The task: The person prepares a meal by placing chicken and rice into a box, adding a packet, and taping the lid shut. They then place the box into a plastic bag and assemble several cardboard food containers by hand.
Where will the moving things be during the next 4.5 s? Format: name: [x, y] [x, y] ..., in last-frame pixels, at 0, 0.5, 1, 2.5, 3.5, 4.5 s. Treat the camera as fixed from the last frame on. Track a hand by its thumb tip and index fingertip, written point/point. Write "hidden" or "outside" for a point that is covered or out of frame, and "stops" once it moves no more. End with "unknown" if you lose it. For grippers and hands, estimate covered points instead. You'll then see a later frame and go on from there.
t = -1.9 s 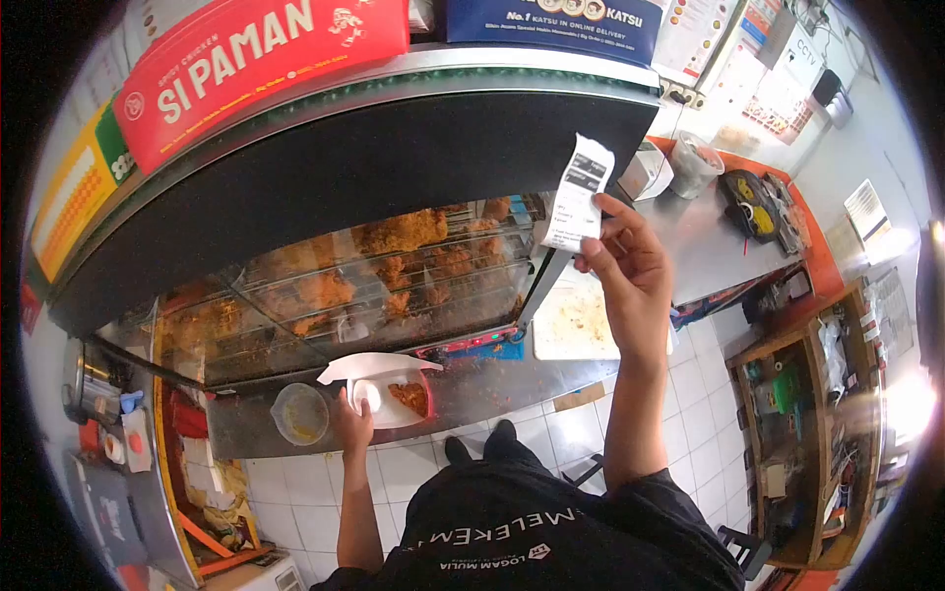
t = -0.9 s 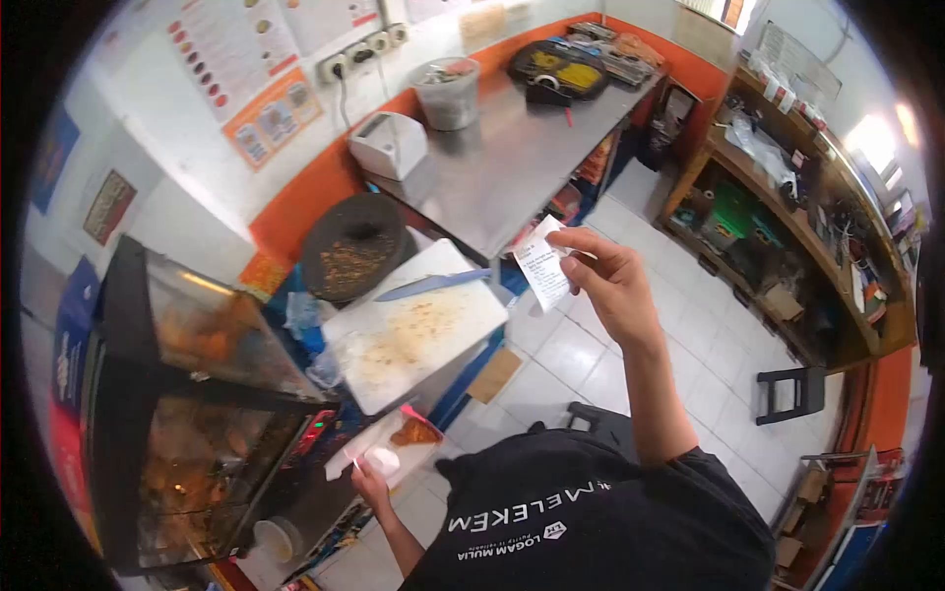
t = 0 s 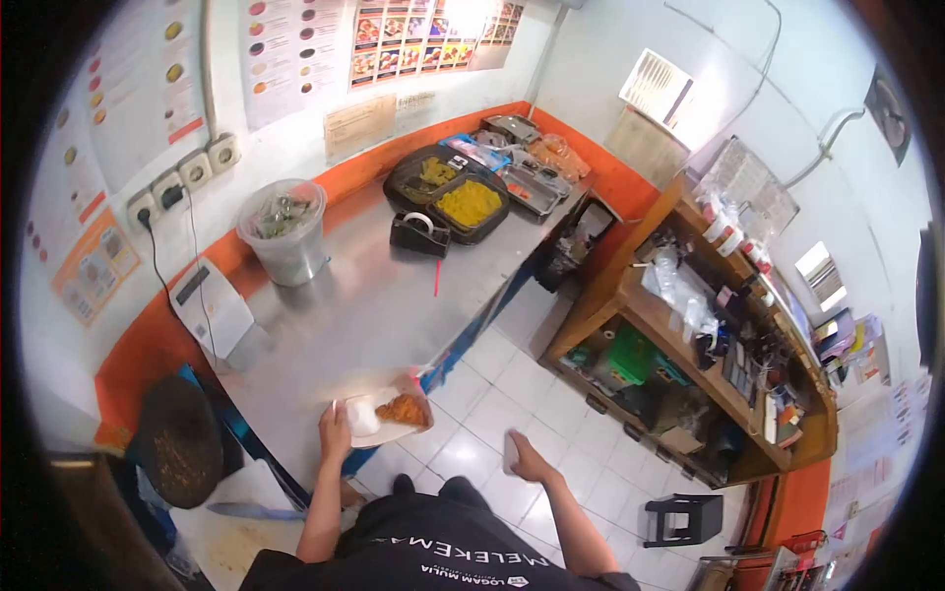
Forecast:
red and white meal box with chicken and rice: [382, 411] [353, 322] [376, 260] [370, 303] [360, 316] [360, 316]
white paper order receipt: [511, 452] [398, 315] stops
small red-brown sauce packet: hidden hidden hidden hidden [500, 134] [360, 261]
left hand: [338, 404]/[344, 409] [328, 328]/[325, 334] [311, 212]/[307, 221] [387, 313]/[384, 320] [475, 308]/[473, 323] [538, 439]/[537, 437]
right hand: [512, 464]/[512, 431] [408, 311]/[408, 307] [462, 280]/[459, 279] [506, 140]/[505, 142] [502, 137]/[503, 136] [394, 253]/[387, 253]

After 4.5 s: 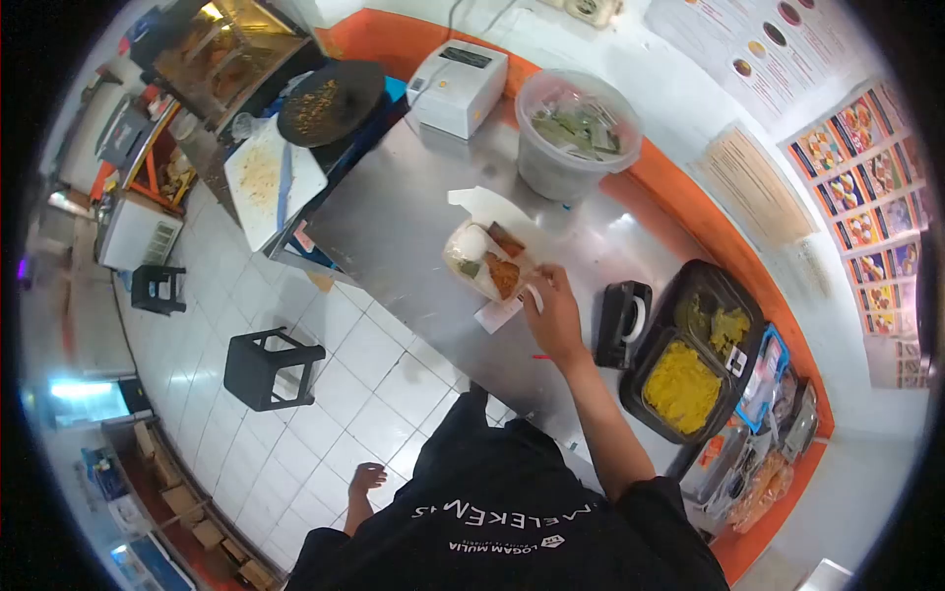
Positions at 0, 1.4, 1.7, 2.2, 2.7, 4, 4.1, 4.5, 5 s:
black mesh food cover: [694, 352] [808, 327] [813, 318] [789, 325] [752, 329] [742, 361] [752, 351] [795, 318] [812, 320]
dark serving spoon: hidden [757, 336] [757, 336] hidden hidden hidden [718, 320] [719, 328] [719, 338]
left hand: [376, 465]/[382, 464] [454, 425]/[453, 421] [472, 424]/[468, 423] [671, 388]/[666, 376] [735, 361]/[735, 349] [715, 383]/[717, 376] [734, 378]/[728, 386] [804, 278]/[814, 324] [819, 261]/[831, 297]
right hand: [533, 289]/[530, 278] [826, 375]/[814, 366] [838, 354]/[823, 350] [784, 357]/[775, 360] [718, 326]/[720, 318] [726, 336]/[724, 334] [724, 336]/[722, 333] [726, 327]/[723, 322] [722, 356]/[719, 353]

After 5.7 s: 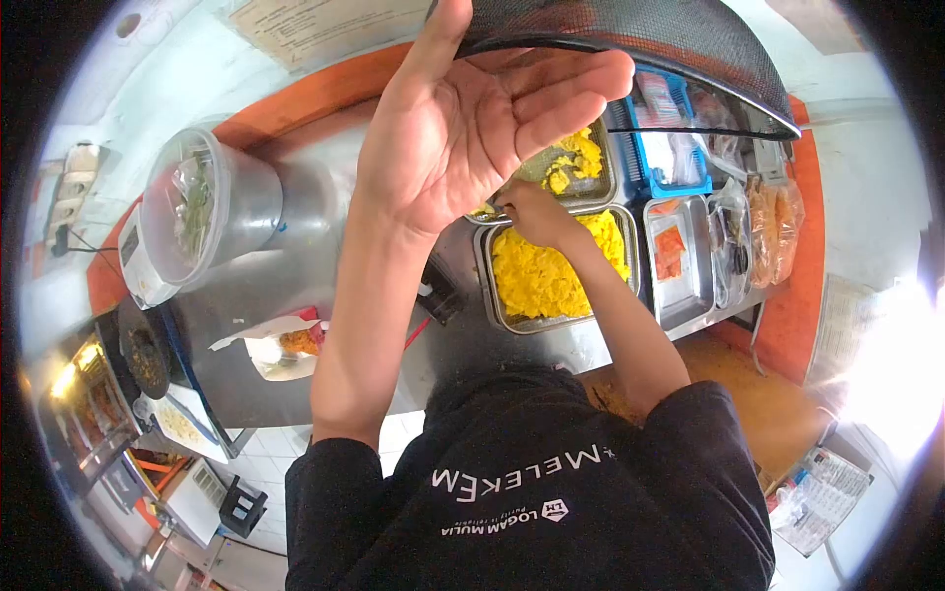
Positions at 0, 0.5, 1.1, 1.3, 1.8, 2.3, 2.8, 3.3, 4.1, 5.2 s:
black mesh food cover: [642, 44] [643, 45] [625, 46] [584, 36] [578, 70] [577, 71] [605, 142] [572, 211] [545, 214] [545, 214]
red pen: [416, 331] [416, 331] [416, 331] [416, 331] [416, 331] [416, 331] [416, 331] [416, 331] [416, 331] [387, 340]
dark serving spoon: [487, 213] [486, 208] [393, 273] [364, 295] [303, 346] [278, 323] [505, 195] [562, 164] [562, 164] hidden
portion of scrambled egg: hidden hidden hidden hidden [305, 342] [282, 323] stops
left hand: [433, 7]/[577, 20] [430, 7]/[574, 16] outside/[592, 38] outside/[602, 51] [497, 86]/[653, 138] [529, 137]/[628, 150] [540, 298]/[617, 285] [499, 359]/[537, 352] [370, 402]/[361, 398] [338, 373]/[330, 361]
right hand: [512, 210]/[502, 202] [505, 202]/[500, 197] [493, 184]/[508, 175] [493, 199]/[500, 178] [304, 361]/[308, 342] [308, 347]/[288, 338] [561, 223]/[539, 206] [638, 270]/[635, 254] [502, 417]/[494, 406] [358, 376]/[362, 361]

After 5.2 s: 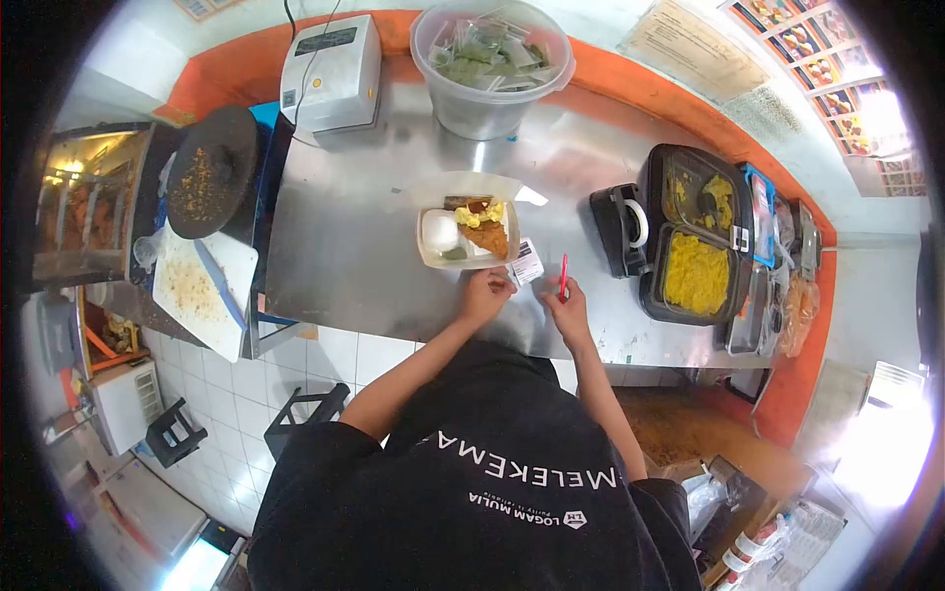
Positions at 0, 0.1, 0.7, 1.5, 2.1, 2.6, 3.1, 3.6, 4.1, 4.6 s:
red and white meal box with chicken and rice: [467, 232] [467, 232] [467, 232] [467, 232] [467, 232] [467, 232] [467, 232] [469, 233] [463, 234] [446, 239]
white paper order receipt: [524, 263] [525, 263] [518, 279] [513, 283] [514, 277] [513, 283] [512, 291] stops
red pen: [564, 278] [560, 273] [534, 285] [554, 294] [535, 297] [536, 308] [513, 290] [493, 288] stops
left hand: [513, 287]/[506, 274] [512, 287]/[507, 275] [509, 296]/[512, 278] [507, 309]/[504, 272] [506, 312]/[502, 269] [505, 320]/[502, 272] [494, 322]/[498, 285] [439, 254]/[429, 220] [447, 257]/[433, 219] [434, 253]/[421, 212]
right hand: [544, 294]/[551, 282] [538, 289]/[548, 271] [524, 296]/[531, 287] [545, 285]/[535, 297] [523, 294]/[524, 289] [523, 307]/[521, 303] [530, 286]/[524, 266] [511, 244]/[508, 194] [503, 250]/[507, 217] [502, 248]/[511, 211]

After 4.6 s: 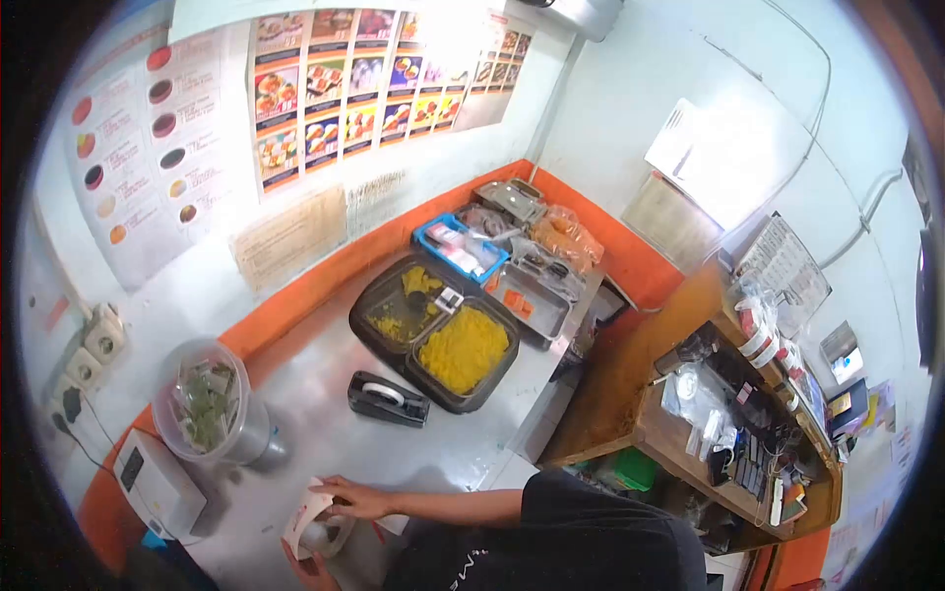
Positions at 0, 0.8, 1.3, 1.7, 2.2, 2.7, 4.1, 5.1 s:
red and white meal box with chicken and rice: [316, 529] [321, 518] [321, 512] [322, 504] stops
white paper order receipt: [379, 515] [379, 515] [379, 515] [379, 515] [379, 515] [379, 515] hidden [314, 514]
left hand: [314, 549]/[282, 535] [335, 563]/[306, 547] [337, 543]/[314, 526] [333, 537]/[311, 508] [335, 538]/[310, 509] [336, 533]/[309, 509] [334, 520]/[307, 511] [304, 517]/[293, 514]
right hand: [332, 512]/[312, 487] [361, 517]/[327, 506] [355, 509]/[332, 494] [414, 413]/[418, 395] [405, 422]/[408, 428] [427, 431]/[431, 432] [347, 510]/[354, 503] [321, 519]/[303, 502]

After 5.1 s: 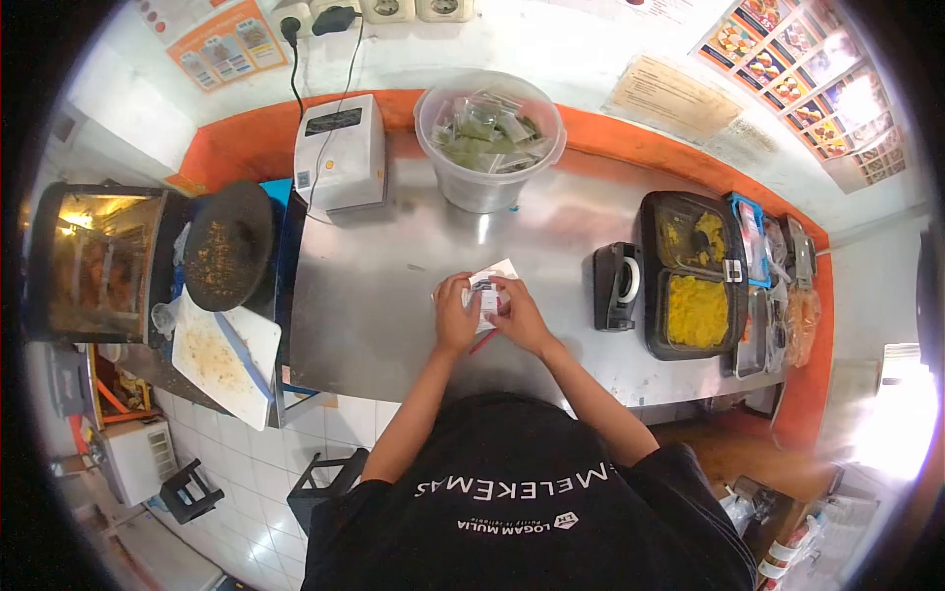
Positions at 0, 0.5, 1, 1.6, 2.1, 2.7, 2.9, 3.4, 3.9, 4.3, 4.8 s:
red and white meal box with chicken and rice: [487, 291] [497, 293] [501, 296] [496, 296] [492, 294] [499, 295] [499, 297] [495, 297] [487, 297] [527, 305] [660, 531]
white paper order receipt: [484, 300] [489, 302] [493, 303] [488, 303] [484, 302] [491, 304] [491, 305] [483, 306] [481, 305] [522, 314] [672, 546]
left hand: [478, 296]/[471, 284] [488, 304]/[481, 286] [495, 312]/[482, 284] [494, 317]/[477, 284] [491, 321]/[475, 283] [493, 322]/[480, 283] [493, 323]/[481, 285] [487, 329]/[477, 285] [482, 333]/[475, 284] [512, 341]/[510, 290] [631, 547]/[695, 521]
right hand: [491, 311]/[494, 284] [575, 319]/[579, 307] [640, 320]/[631, 324] [554, 330]/[556, 334] [526, 294]/[541, 290] [636, 317]/[627, 323] [628, 338]/[621, 344] [539, 337]/[543, 339] [494, 310]/[511, 302] [576, 371]/[575, 369] [667, 531]/[658, 511]

